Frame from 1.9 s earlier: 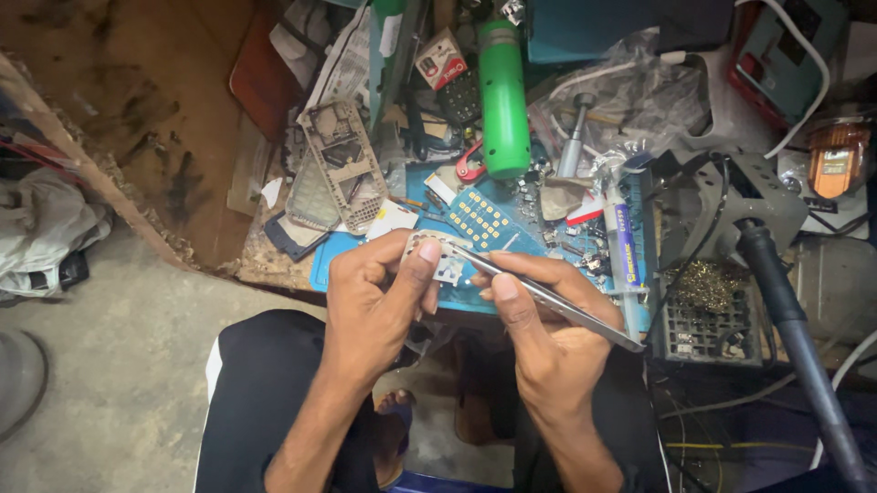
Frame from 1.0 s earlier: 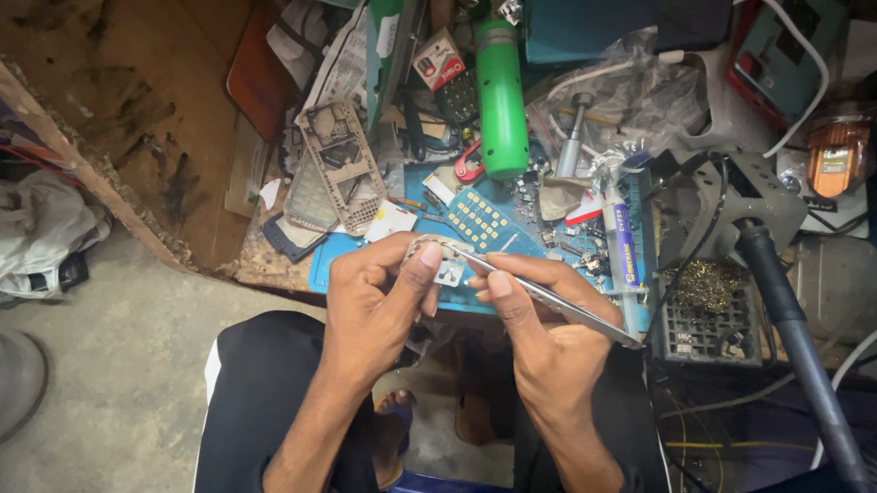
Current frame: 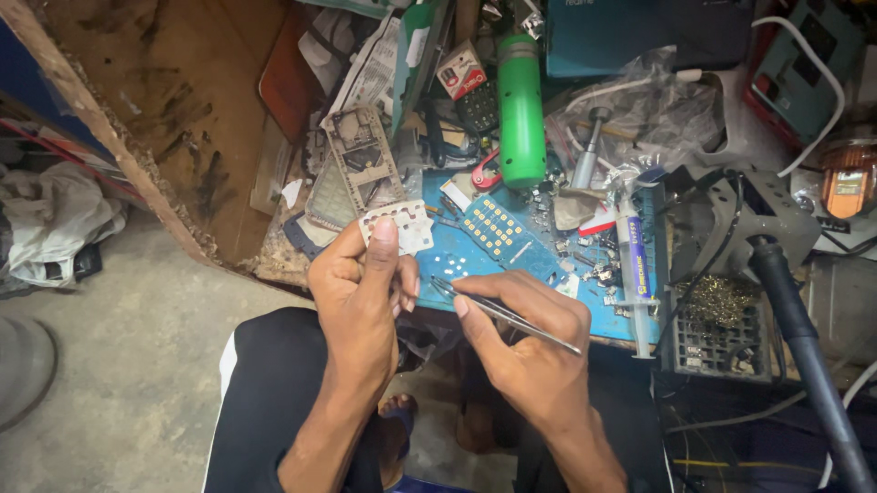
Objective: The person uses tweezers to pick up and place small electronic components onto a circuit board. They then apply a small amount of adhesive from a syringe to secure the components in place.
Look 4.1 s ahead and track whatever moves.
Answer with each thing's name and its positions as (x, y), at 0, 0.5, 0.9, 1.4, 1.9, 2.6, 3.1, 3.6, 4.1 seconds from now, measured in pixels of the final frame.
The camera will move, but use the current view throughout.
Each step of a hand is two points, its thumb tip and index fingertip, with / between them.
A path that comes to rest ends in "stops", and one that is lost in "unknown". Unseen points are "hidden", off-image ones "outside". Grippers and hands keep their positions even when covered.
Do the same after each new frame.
metal tweezers: (507, 316) (547, 316) (576, 303) (589, 315) (574, 313) (567, 305) stops
white perforated keypad dome sheet: (397, 227) (405, 230) (478, 275) (478, 273) (464, 268) (453, 271) (449, 276) stops
left hand: (385, 223)/(416, 233) (396, 227)/(418, 210) (480, 275)/(468, 254) (473, 275)/(473, 283) (463, 271)/(458, 251) (459, 268)/(464, 251) (457, 259)/(461, 250) stops
right hand: (463, 301)/(463, 284) (496, 289)/(494, 276) (516, 289)/(532, 256) (513, 287)/(525, 274) (511, 286)/(521, 273) (515, 288)/(522, 268) (508, 290)/(517, 271) stops

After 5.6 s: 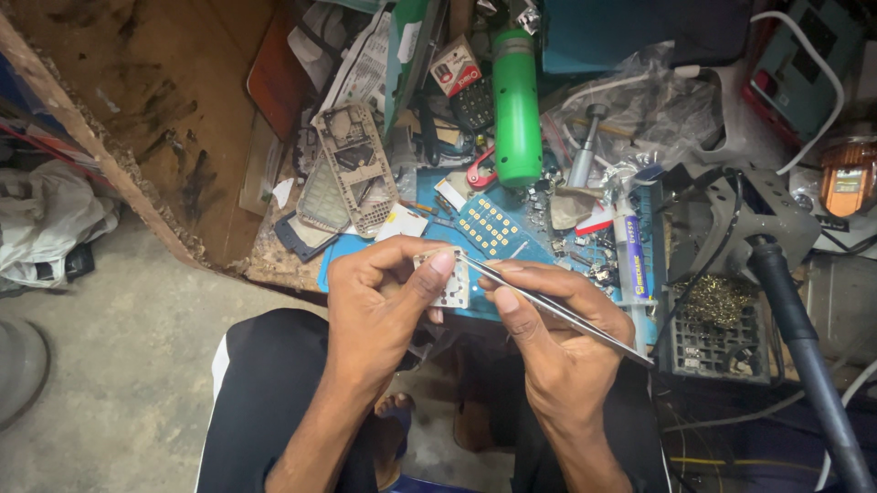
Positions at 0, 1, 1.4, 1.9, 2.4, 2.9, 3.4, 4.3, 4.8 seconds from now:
metal tweezers: (556, 310) (558, 306) (561, 306) (564, 303) (554, 309) (505, 305) (532, 320) (582, 314) (594, 310)
white perforated keypad dome sheet: (443, 278) (445, 279) (447, 279) (447, 279) (397, 251) (385, 240) (383, 243) (466, 283) (449, 246)
left hand: (449, 260)/(455, 256) (452, 261)/(457, 258) (453, 260)/(458, 257) (453, 260)/(459, 256) (396, 231)/(403, 223) (376, 221)/(392, 206) (357, 217)/(393, 203) (401, 245)/(414, 212) (439, 264)/(450, 278)
right hand: (503, 296)/(510, 272) (506, 290)/(514, 269) (509, 290)/(514, 268) (516, 289)/(519, 273) (500, 290)/(503, 274) (453, 290)/(453, 273) (469, 294)/(477, 276) (499, 294)/(512, 268) (552, 276)/(536, 249)

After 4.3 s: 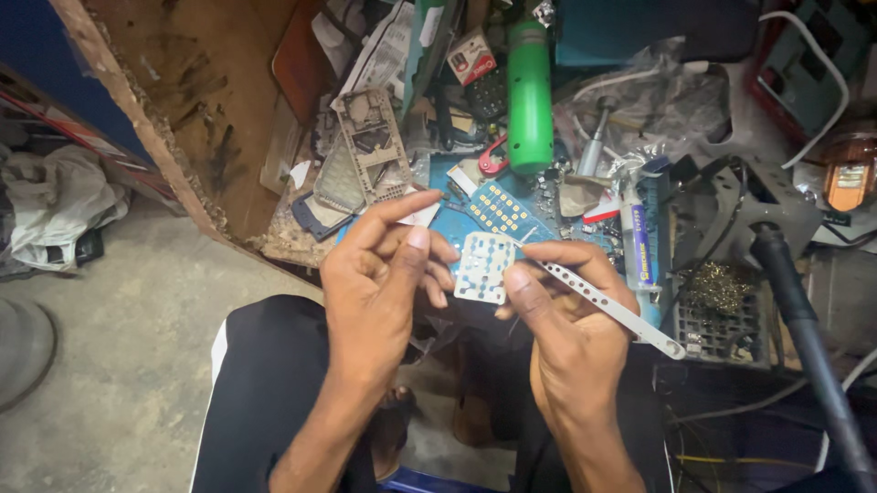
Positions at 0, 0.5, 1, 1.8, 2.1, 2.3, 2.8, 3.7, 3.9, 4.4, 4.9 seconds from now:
metal tweezers: (598, 299) (610, 294) (574, 299) (567, 293) (568, 294) (573, 293) (555, 295) (572, 298) (620, 299) (634, 320) (615, 319)
white perforated keypad dome sheet: (484, 267) (467, 231) (466, 230) (470, 231) (474, 231) (474, 229) (385, 185) (404, 192) (497, 237) (527, 265) (503, 271)
left hand: (424, 227)/(435, 196) (457, 247)/(467, 263) (459, 247)/(467, 254) (461, 248)/(470, 251) (465, 249)/(473, 252) (465, 247)/(474, 261) (383, 207)/(393, 214) (398, 217)/(405, 225) (487, 259)/(494, 265) (472, 273)/(487, 263) (481, 270)/(457, 216)
right hand: (516, 278)/(530, 253) (570, 260)/(554, 235) (518, 280)/(528, 264) (518, 277)/(526, 258) (518, 278)/(526, 260) (524, 278)/(531, 259) (495, 276)/(500, 261) (522, 268)/(525, 249) (601, 268)/(589, 234) (549, 275)/(569, 262) (533, 275)/(546, 262)

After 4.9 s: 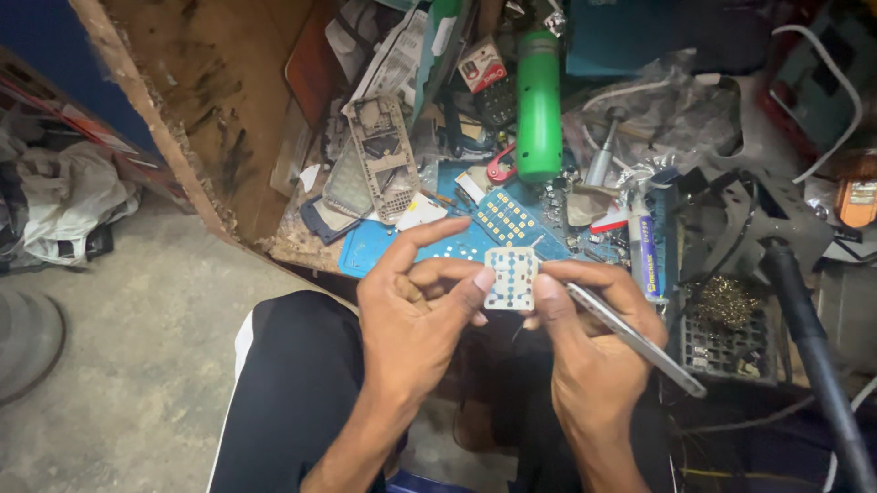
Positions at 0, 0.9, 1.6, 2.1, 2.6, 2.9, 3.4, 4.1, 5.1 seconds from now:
metal tweezers: (621, 327) (668, 320) (657, 317) (621, 334) (609, 323) (623, 345) (561, 356) (530, 347) (532, 346)
white perforated keypad dome sheet: (510, 278) (572, 253) (448, 240) (443, 242) (454, 248) (453, 248) (448, 245) (444, 244) (440, 238)
left hand: (488, 276)/(465, 222) (435, 243)/(438, 226) (426, 244)/(412, 218) (422, 246)/(408, 221) (431, 250)/(420, 225) (432, 249)/(421, 224) (426, 248)/(415, 222) (423, 248)/(413, 221) (418, 242)/(408, 218)
right hand: (540, 282)/(552, 270) (594, 271)/(633, 250) (612, 267)/(625, 246) (583, 290)/(582, 253) (581, 280)/(585, 241) (580, 303)/(577, 281) (533, 320)/(538, 286) (506, 315)/(505, 275) (503, 321)/(495, 283)

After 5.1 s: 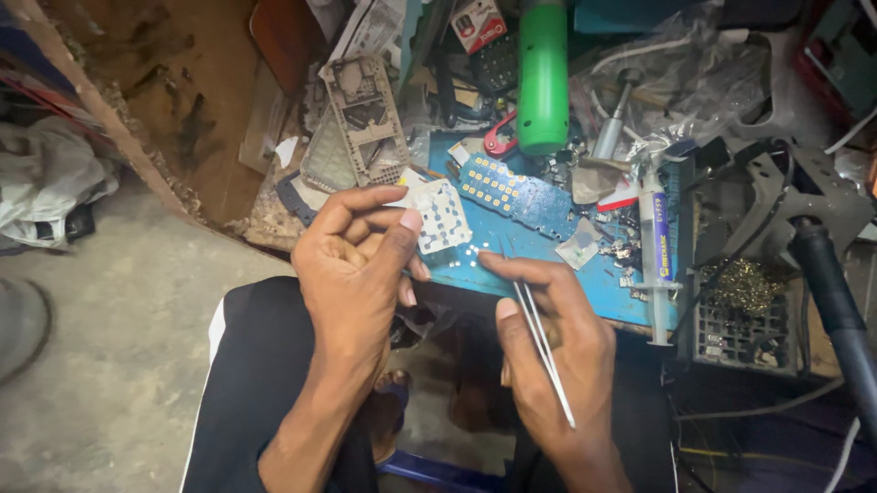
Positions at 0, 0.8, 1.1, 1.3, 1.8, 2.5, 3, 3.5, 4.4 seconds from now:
metal tweezers: (539, 337) (571, 331) (561, 326) (536, 324) (565, 330) (576, 334) (568, 333) (540, 349) (534, 328)
right hand: (507, 310)/(499, 267) (529, 296)/(530, 262) (525, 298)/(521, 265) (501, 306)/(502, 261) (527, 301)/(529, 265) (535, 301)/(539, 267) (533, 298)/(536, 269) (504, 307)/(496, 280) (500, 303)/(501, 267)

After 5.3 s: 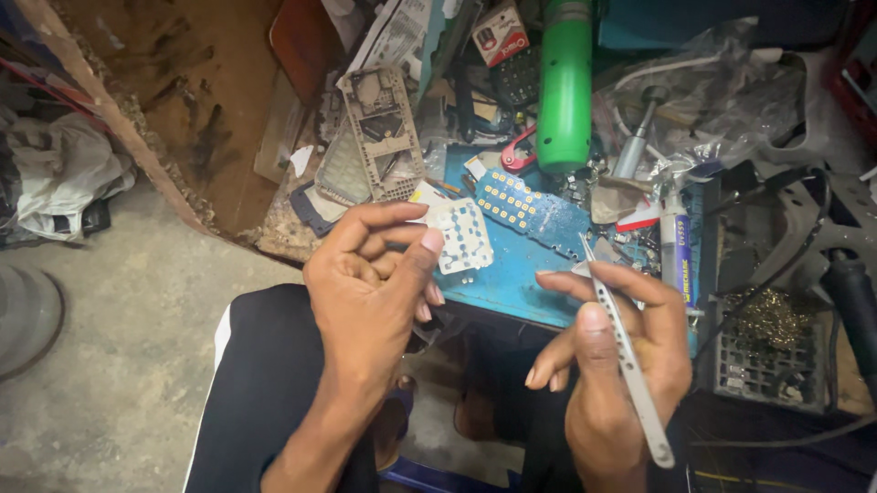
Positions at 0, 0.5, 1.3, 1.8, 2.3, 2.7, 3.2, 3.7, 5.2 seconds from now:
metal tweezers: (623, 349) (695, 336) (499, 145) stops
white perforated keypad dome sheet: (459, 236) (451, 228) (443, 242) (530, 275) (537, 276) (540, 268) (540, 268) (540, 268) hidden
syringe with purple label: (676, 255) (676, 255) (676, 255) (676, 255) (676, 255) (694, 283) (687, 361) (743, 380) (636, 365)
left hand: (436, 240)/(420, 210) (426, 233)/(412, 206) (423, 240)/(411, 212) (513, 280)/(500, 258) (524, 287)/(528, 258) (539, 305)/(547, 265) (578, 314)/(591, 279) (774, 281)/(735, 216) (593, 277)/(605, 255)
right hand: (598, 308)/(604, 274) (626, 290)/(629, 271) (528, 150)/(573, 121) (608, 320)/(611, 294) (645, 372)/(685, 300) (623, 374)/(649, 311) (620, 449)/(673, 406) (627, 476)/(677, 431) (608, 472)/(621, 420)

